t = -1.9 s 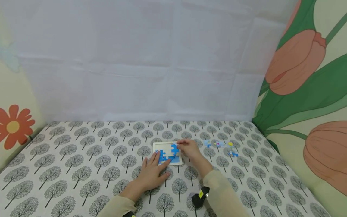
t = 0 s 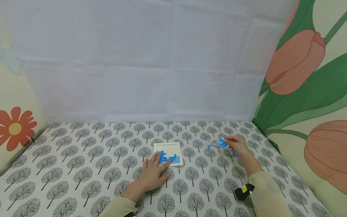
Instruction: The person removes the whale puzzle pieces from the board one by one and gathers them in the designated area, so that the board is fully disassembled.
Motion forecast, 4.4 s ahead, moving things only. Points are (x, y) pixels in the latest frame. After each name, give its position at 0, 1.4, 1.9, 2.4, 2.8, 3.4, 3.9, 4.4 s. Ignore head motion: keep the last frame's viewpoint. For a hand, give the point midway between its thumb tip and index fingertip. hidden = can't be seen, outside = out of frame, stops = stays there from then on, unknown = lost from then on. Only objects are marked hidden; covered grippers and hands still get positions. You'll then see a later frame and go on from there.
blue cross-shaped puzzle piece: (222, 143) (223, 153) stops
right hand: (212, 138) (213, 148) (213, 148) (213, 148) (214, 147) (215, 144) (212, 141) (194, 140)

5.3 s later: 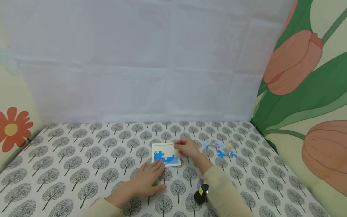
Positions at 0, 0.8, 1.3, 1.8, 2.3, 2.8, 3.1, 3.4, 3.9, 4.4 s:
left hand: (155, 174) (149, 169) (149, 169) unknown
right hand: (163, 144) (154, 149) (152, 151) stops

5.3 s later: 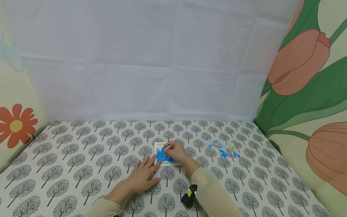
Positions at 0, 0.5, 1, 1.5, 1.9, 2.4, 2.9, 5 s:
blue H-shaped whale puzzle piece: (160, 153) (161, 153) (161, 151) (165, 149) (174, 148) (188, 145) (201, 144) (212, 152)
right hand: (153, 149) (154, 149) (154, 148) (158, 146) (166, 144) (180, 141) (193, 140) (203, 148)

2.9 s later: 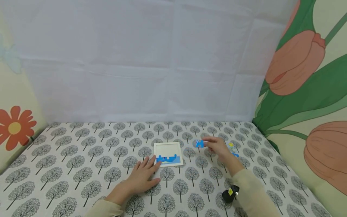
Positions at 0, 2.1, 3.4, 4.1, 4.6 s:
blue H-shaped whale puzzle piece: (200, 144) (211, 152) stops
right hand: (192, 140) (202, 149) (204, 147) (189, 143) (178, 145)

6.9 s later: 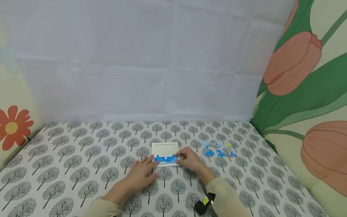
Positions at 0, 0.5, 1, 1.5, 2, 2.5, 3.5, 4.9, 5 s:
two-tone blue corner puzzle piece: (174, 159) (174, 159) (174, 159) (174, 159) (174, 159) (175, 158) (176, 156) (201, 155) (204, 154)
left hand: (148, 165) (157, 167) unknown
right hand: (164, 158) (165, 158) (165, 158) (164, 158) (165, 158) (165, 157) (167, 154) (192, 152) (194, 151)

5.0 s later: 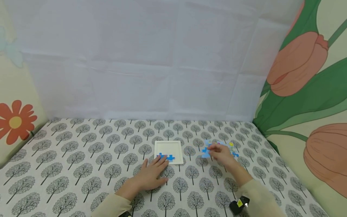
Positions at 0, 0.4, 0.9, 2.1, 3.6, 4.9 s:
two-tone blue corner puzzle piece: (206, 153) (216, 154) (228, 156) (240, 161) stops
right hand: (196, 150) (206, 150) (218, 152) (228, 157) (228, 159) (225, 151)

